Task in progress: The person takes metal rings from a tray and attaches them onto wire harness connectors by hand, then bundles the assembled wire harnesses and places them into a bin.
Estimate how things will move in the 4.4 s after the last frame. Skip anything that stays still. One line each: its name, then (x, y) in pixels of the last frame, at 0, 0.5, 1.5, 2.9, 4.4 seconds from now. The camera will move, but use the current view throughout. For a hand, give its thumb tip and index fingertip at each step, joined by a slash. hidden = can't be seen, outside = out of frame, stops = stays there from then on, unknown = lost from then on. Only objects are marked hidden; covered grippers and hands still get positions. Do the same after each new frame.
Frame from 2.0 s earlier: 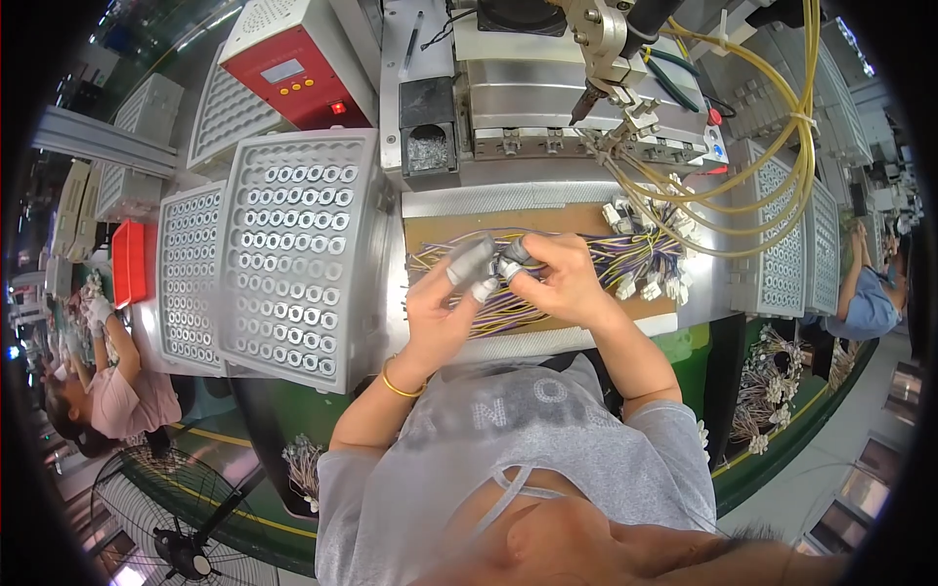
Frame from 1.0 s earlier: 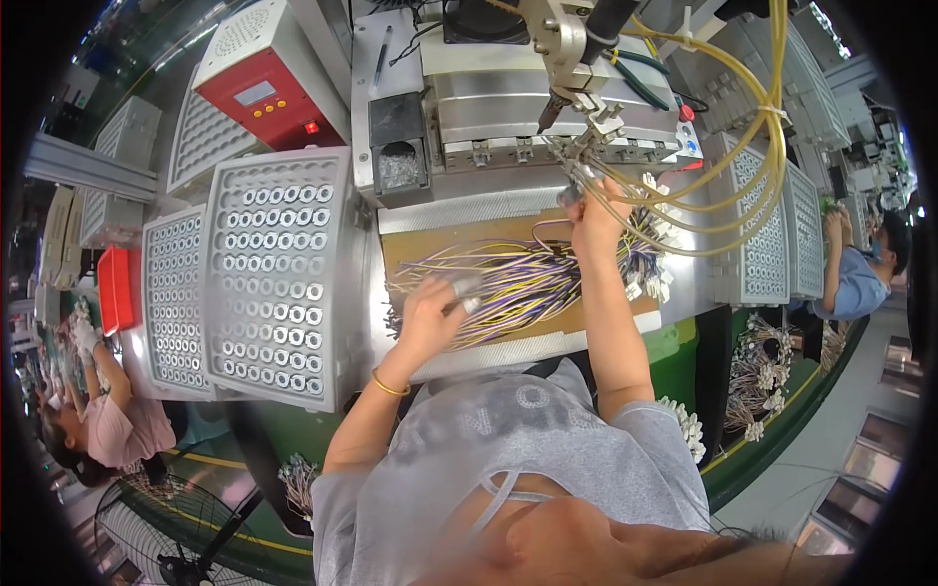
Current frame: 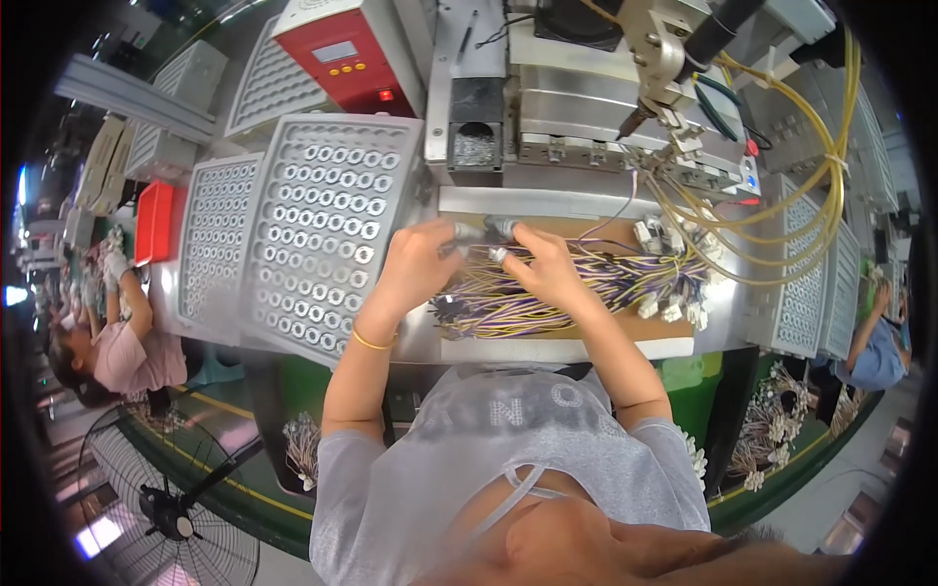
purple and yellow wire harness: (520, 251) (549, 257) (577, 267) (643, 238) hidden
metal ring: hidden (372, 174) (512, 262) (668, 212) hidden
left hand: (451, 250)/(465, 235) (373, 194)/(372, 172) (510, 280)/(507, 237) (515, 249)/(522, 228) (511, 298)/(511, 296)
right hand: (506, 254)/(505, 231) (509, 269)/(504, 259) (533, 265)/(531, 258) (663, 208)/(664, 197) (597, 244)/(599, 231)

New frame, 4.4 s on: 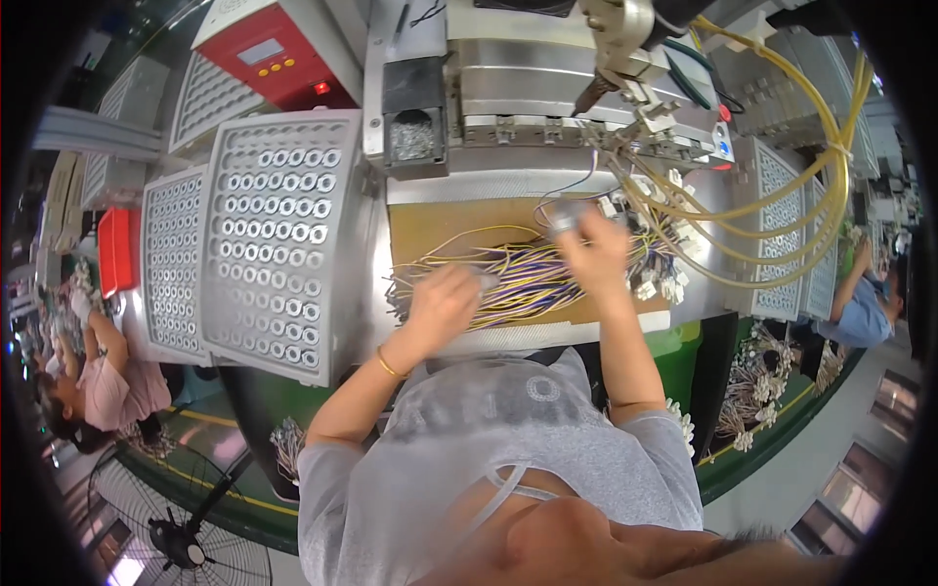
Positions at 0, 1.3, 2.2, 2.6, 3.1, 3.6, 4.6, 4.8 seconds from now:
purple and yellow wire harness: hidden (580, 243) (552, 262) (550, 263) (635, 233) (643, 214) hidden hidden
purple and yellow wire harness: hidden hidden hidden hidden hidden (524, 235) (521, 228) (553, 225)
metal ring: hidden (256, 167) (483, 264) (486, 253) (665, 193) (662, 167) hidden hidden
left hand: (473, 290)/(473, 289) (268, 161)/(251, 164) (483, 283)/(480, 234) (475, 252)/(484, 232) (485, 231)/(485, 210) (483, 232)/(490, 217) (373, 217)/(370, 193) (290, 170)/(274, 169)
right hand: (560, 226)/(562, 212) (545, 249)/(536, 238) (509, 265)/(511, 254) (500, 265)/(504, 256) (655, 191)/(653, 195) (673, 174)/(672, 184) (496, 231)/(485, 222) (531, 225)/(511, 210)

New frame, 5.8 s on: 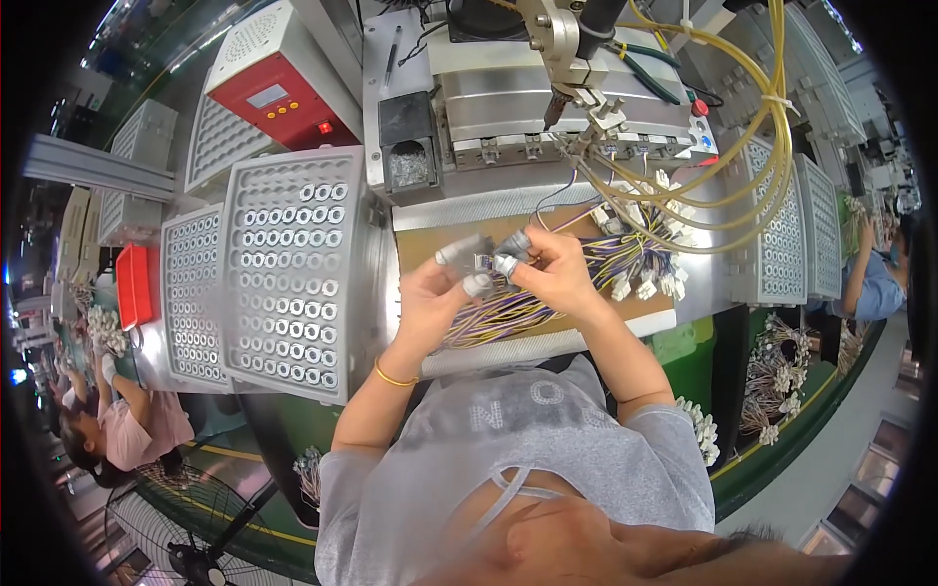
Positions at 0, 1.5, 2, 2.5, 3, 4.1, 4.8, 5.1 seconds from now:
purple and yellow wire harness: (550, 256) (579, 250) (641, 215) hidden hidden hidden hidden hidden
purple and yellow wire harness: hidden hidden (523, 256) (516, 247) (502, 250) (519, 246) (534, 257) (529, 260)
metal ring: (482, 264) (535, 241) (661, 176) hidden hidden hidden hidden hidden
metal ring: hidden hidden hidden hidden hidden (416, 249) (468, 262) (471, 254)
left hand: (484, 280)/(477, 239) (512, 253)/(516, 222) (482, 264)/(486, 247) (429, 254)/(439, 235) (427, 252)/(427, 236) (415, 256)/(413, 226) (468, 275)/(462, 241) (458, 260)/(463, 241)
right hand: (507, 263)/(507, 258) (552, 242)/(545, 229) (670, 180)/(664, 178) (696, 160)/(694, 166) (702, 174)/(712, 163) (479, 248)/(479, 244) (493, 258)/(495, 254) (484, 261)/(487, 262)

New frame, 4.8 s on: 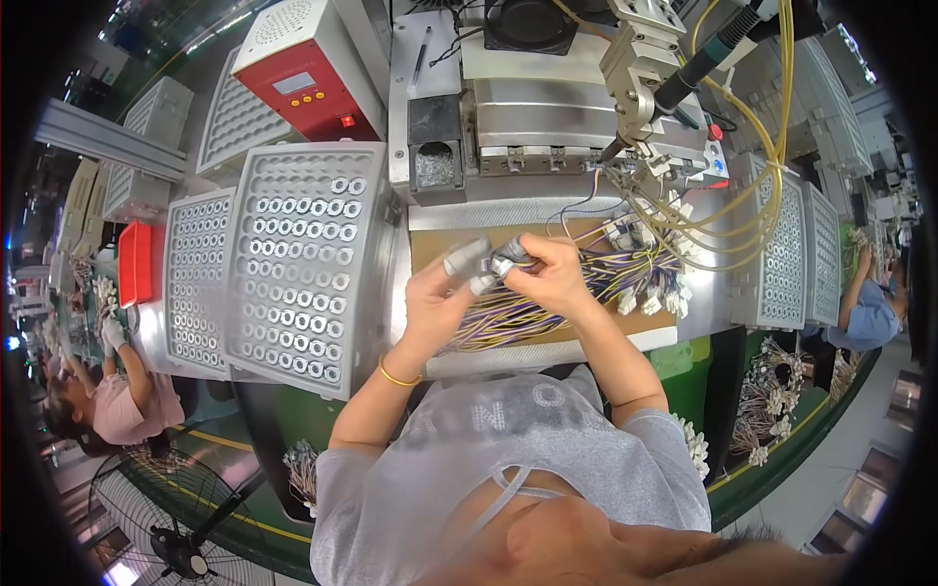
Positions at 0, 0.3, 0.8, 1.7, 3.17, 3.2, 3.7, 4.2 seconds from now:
purple and yellow wire harness: (550, 267) (545, 269) (562, 239) (541, 226) (523, 209) stops
purple and yellow wire harness: hidden hidden hidden (482, 247) (532, 255) (532, 254) (539, 258) (539, 268)
metal ring: (485, 267) (488, 259) (529, 212) (527, 184) (516, 165) stops
metal ring: hidden hidden hidden hidden (347, 206) (366, 215) (473, 254) (487, 263)
left hand: (484, 278)/(481, 245) (475, 263)/(481, 245) (453, 237)/(455, 215) (431, 245)/(432, 224) (352, 208)/(351, 191) (365, 222)/(366, 198) (467, 271)/(466, 235) (478, 275)/(478, 244)
right hand: (508, 265)/(511, 260) (500, 266)/(504, 267) (530, 221)/(523, 215) (540, 196)/(539, 203) (491, 250)/(491, 249) (490, 249)/(491, 250) (495, 255)/(501, 257) (500, 266)/(509, 269)

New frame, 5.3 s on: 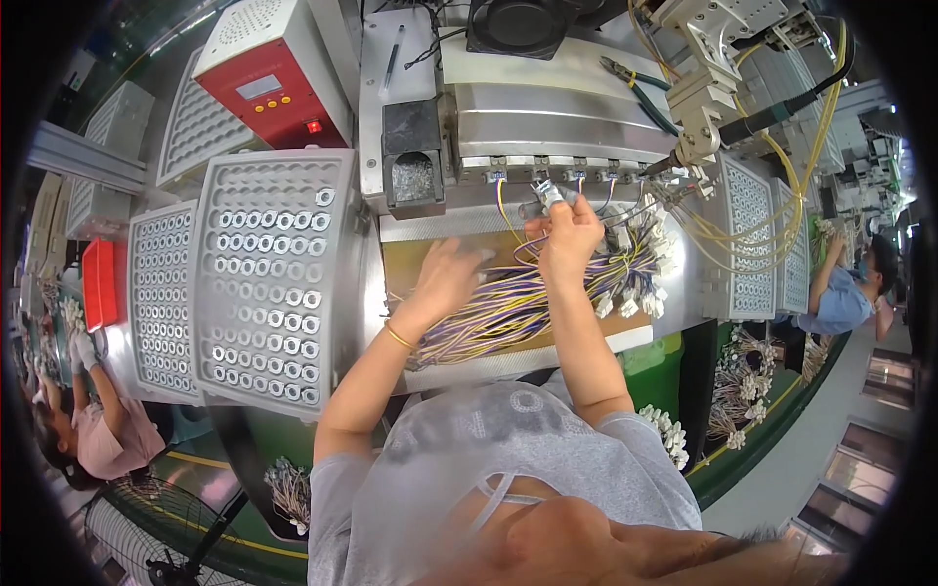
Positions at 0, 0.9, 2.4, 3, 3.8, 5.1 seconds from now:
purple and yellow wire harness: (525, 246) (542, 219) stops
purple and yellow wire harness: hidden (480, 271) (590, 242) (551, 291) (552, 272) (591, 220)
metal ring: hidden hidden (478, 288) (500, 293) (540, 247) (584, 176)
left hand: (477, 269)/(485, 251) (403, 265)/(405, 249) (470, 296)/(466, 263) (490, 305)/(484, 265) (479, 270)/(483, 241) (385, 255)/(382, 233)
right hand: (555, 200)/(548, 202) (478, 264)/(476, 253) (565, 227)/(565, 228) (511, 285)/(518, 284) (543, 247)/(536, 243) (487, 276)/(485, 271)

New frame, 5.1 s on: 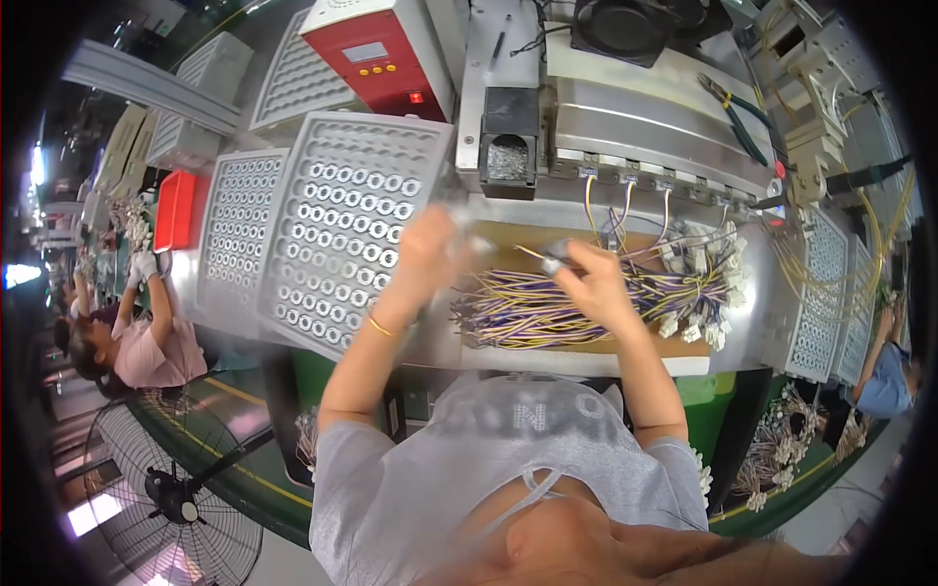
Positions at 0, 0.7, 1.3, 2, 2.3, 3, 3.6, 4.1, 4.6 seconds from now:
purple and yellow wire harness: (586, 270) (611, 291) (621, 286) (627, 293) (624, 293) (673, 273) (676, 246) (690, 219) hidden
metal ring: hidden (442, 226) (556, 269) (569, 284) (573, 276) (674, 245) (691, 210) hidden hidden
left hand: (462, 230)/(462, 208) (442, 234)/(441, 203) (546, 281)/(551, 246) (561, 298)/(567, 262) (561, 277)/(568, 256) (613, 292)/(617, 252) (555, 280)/(563, 270) (469, 263)/(484, 246) (352, 191)/(341, 184)
right hand: (557, 268)/(556, 263) (565, 274)/(579, 272) (576, 276)/(583, 275) (591, 292)/(601, 284) (584, 290)/(594, 284) (693, 225)/(698, 219) (700, 215)/(695, 221) (646, 267)/(646, 257) (520, 263)/(514, 246)

